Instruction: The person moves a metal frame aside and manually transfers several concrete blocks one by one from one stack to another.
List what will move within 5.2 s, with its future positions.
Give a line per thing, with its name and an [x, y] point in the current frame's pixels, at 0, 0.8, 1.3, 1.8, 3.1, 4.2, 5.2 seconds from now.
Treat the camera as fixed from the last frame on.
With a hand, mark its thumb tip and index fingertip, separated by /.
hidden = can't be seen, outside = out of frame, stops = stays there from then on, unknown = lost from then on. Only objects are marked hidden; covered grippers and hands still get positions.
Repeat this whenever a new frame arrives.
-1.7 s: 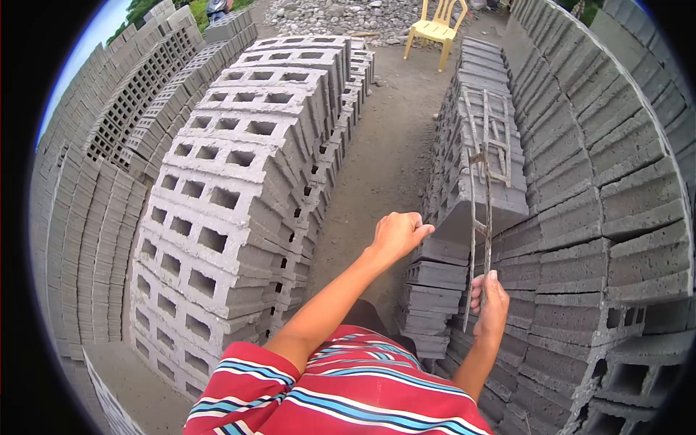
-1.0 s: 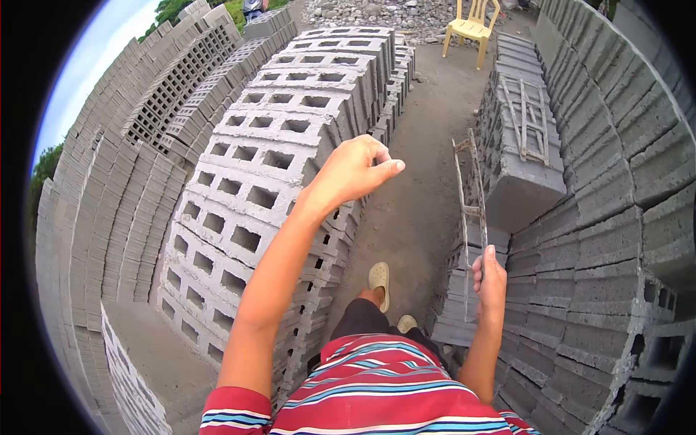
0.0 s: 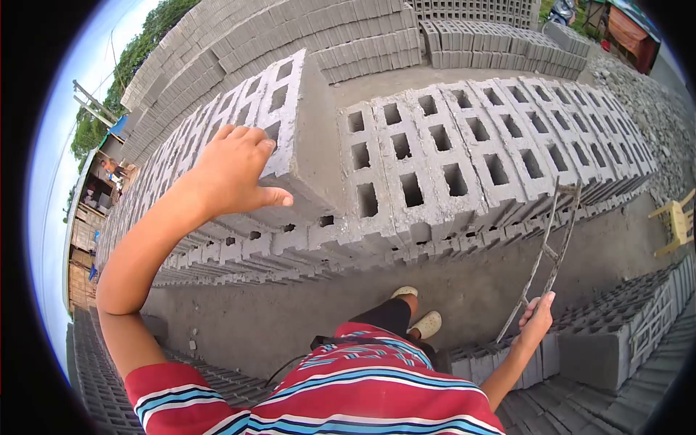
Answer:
ladder-shaped metal frame: [547, 256] [401, 276] [388, 225] [389, 185] [404, 187] stops
gray hollow concrete block: [301, 136] [299, 130] [295, 138] [296, 136] [299, 121] [294, 111] [301, 112]
left hand: [285, 204]/[264, 149] [268, 199]/[249, 172] [271, 190]/[258, 169] [271, 192]/[259, 166] [267, 188]/[256, 166] [276, 178]/[266, 156] [281, 157]/[269, 142]
right hand: [555, 293]/[532, 307] [375, 320]/[354, 319] [356, 290]/[346, 300] [363, 242]/[366, 255] [279, 184]/[316, 169] [301, 156]/[316, 151] [305, 151]/[330, 146]

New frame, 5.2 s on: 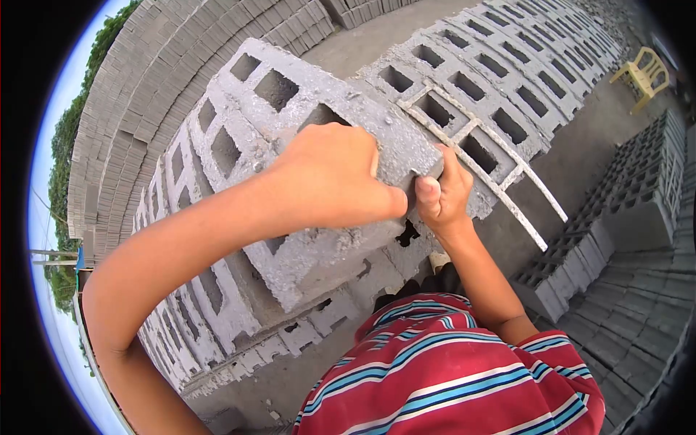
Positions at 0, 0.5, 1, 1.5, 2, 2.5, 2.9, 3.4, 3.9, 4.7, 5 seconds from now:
ladder-shaped metal frame: [482, 158] [482, 158] [482, 158] [482, 158] [511, 95] [544, 82] [412, 179] [412, 189] [479, 178] [573, 232] [561, 169]
gray hollow concrete block: [315, 114] [347, 110] [336, 132] [336, 132] [336, 132] [325, 126] [325, 133] [312, 141] [306, 148] [284, 239] [344, 175]
gray hollow concrete block: [239, 158] [239, 158] [239, 158] [239, 158] [239, 158] [251, 171] [258, 169] [253, 164] [255, 161] [246, 179] [251, 191]
left hand: [385, 195]/[333, 179] [380, 171]/[333, 159] [373, 252]/[318, 185] [381, 258]/[323, 186] [349, 288]/[284, 236] [351, 286]/[295, 267] [343, 290]/[295, 265] [338, 301]/[297, 274] [337, 301]/[293, 274] [318, 344]/[252, 306] [421, 233]/[336, 193]
right hand: [402, 166]/[419, 142] [391, 138]/[423, 121] [476, 193]/[501, 162] [513, 216]/[539, 195] [538, 226]/[554, 189] [519, 320]/[521, 223] [427, 374]/[418, 295] [423, 377]/[414, 307] [424, 378]/[422, 315] [463, 385]/[501, 326] [511, 302]/[559, 265]

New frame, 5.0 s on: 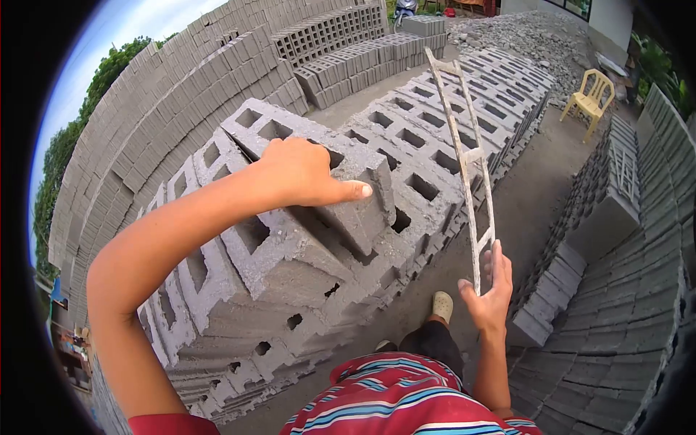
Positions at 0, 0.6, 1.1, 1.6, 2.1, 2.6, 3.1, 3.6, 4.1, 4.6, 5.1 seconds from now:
ladder-shaped metal frame: [471, 160] [456, 145] [456, 125] stops
gray hollow concrete block: [312, 163] [340, 128] [310, 112] [281, 135] [302, 116] [329, 103] [332, 131] [336, 142] [455, 145] [572, 125] [516, 104]
left hand: [362, 197]/[307, 180] [377, 187]/[340, 178] [417, 257]/[422, 257] [369, 260]/[378, 255] [357, 197]/[364, 195] [257, 78]/[253, 84] [254, 105]/[243, 112] [259, 122]/[243, 105] [341, 86]/[327, 72] [406, 104]/[404, 105] [387, 109]/[382, 114]
right hand: [464, 284]/[499, 241] [479, 189]/[493, 155] [364, 198]/[325, 148] [353, 213]/[317, 189] [407, 137]/[367, 127] [422, 144]/[379, 125] [410, 168]/[429, 96] [412, 163]/[434, 107] [542, 164]/[557, 131] [664, 126]/[642, 61] [598, 37]/[563, 26]

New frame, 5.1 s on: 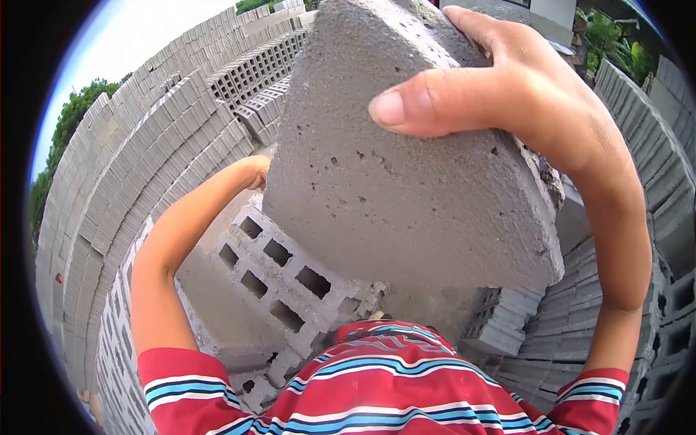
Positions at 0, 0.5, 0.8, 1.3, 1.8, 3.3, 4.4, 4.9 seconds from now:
gray hollow concrete block: [408, 158] [312, 153] [283, 154] [272, 106] [297, 123] [572, 278] [558, 251] [556, 252]
left hand: [290, 174]/[288, 178] [181, 91]/[195, 97] [289, 112]/[299, 114] [233, 60]/[252, 55] [161, 149]/[227, 110] [587, 206]/[591, 224] [560, 199]/[563, 208] [558, 205]/[558, 212]
right hand: [417, 108]/[413, 61] [211, 81]/[225, 69] [210, 76]/[231, 62] [235, 12]/[241, 47] [292, 3]/[282, 25] [623, 276]/[616, 275] [601, 242]/[596, 240] [601, 239]/[596, 239]

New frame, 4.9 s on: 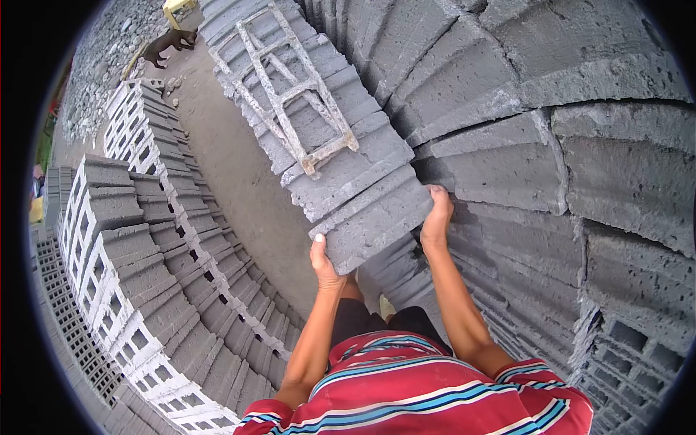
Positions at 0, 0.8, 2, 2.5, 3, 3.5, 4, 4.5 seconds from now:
gray hollow concrete block: [375, 221] [384, 219] [389, 215] [383, 205] [372, 249] stops
left hand: [316, 236]/[327, 222] [347, 237]/[347, 228] [348, 230]/[349, 218] [323, 250]/[318, 240] [365, 350]/[369, 336] outside outside outside
right hand: [436, 189]/[424, 186] [396, 212]/[395, 206] [404, 208]/[402, 203] [407, 204]/[407, 205] [427, 340]/[417, 309] [399, 429]/[383, 413] outside outside

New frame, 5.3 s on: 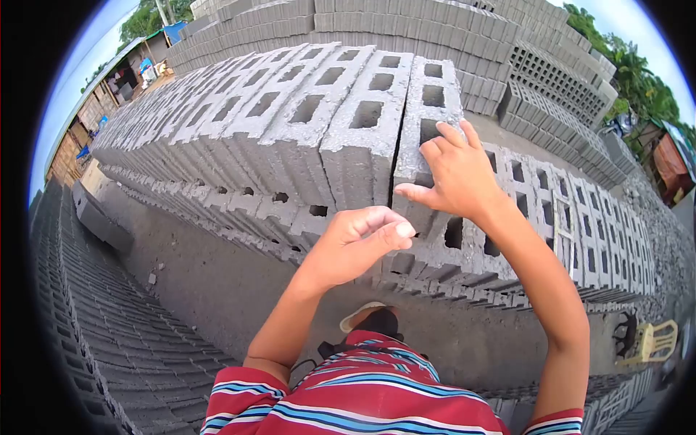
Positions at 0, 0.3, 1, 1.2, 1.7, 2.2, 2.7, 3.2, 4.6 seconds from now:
gray hollow concrete block: [433, 120] [430, 119] [467, 141] [462, 138] [449, 153] [455, 155] [457, 150] [525, 142] outside
left hand: [404, 225]/[408, 233] [408, 247]/[408, 262] [422, 227]/[425, 234] [429, 204]/[433, 186] [490, 93]/[466, 82] [503, 147]/[477, 120] [500, 131]/[491, 125] [560, 121]/[553, 121] outside
right hand: [406, 187]/[433, 151] [426, 192]/[406, 130] [525, 190]/[490, 138] [525, 197]/[495, 146] [486, 235]/[552, 210] [474, 223]/[532, 202] [489, 211]/[544, 198] [597, 273]/[641, 246] outside

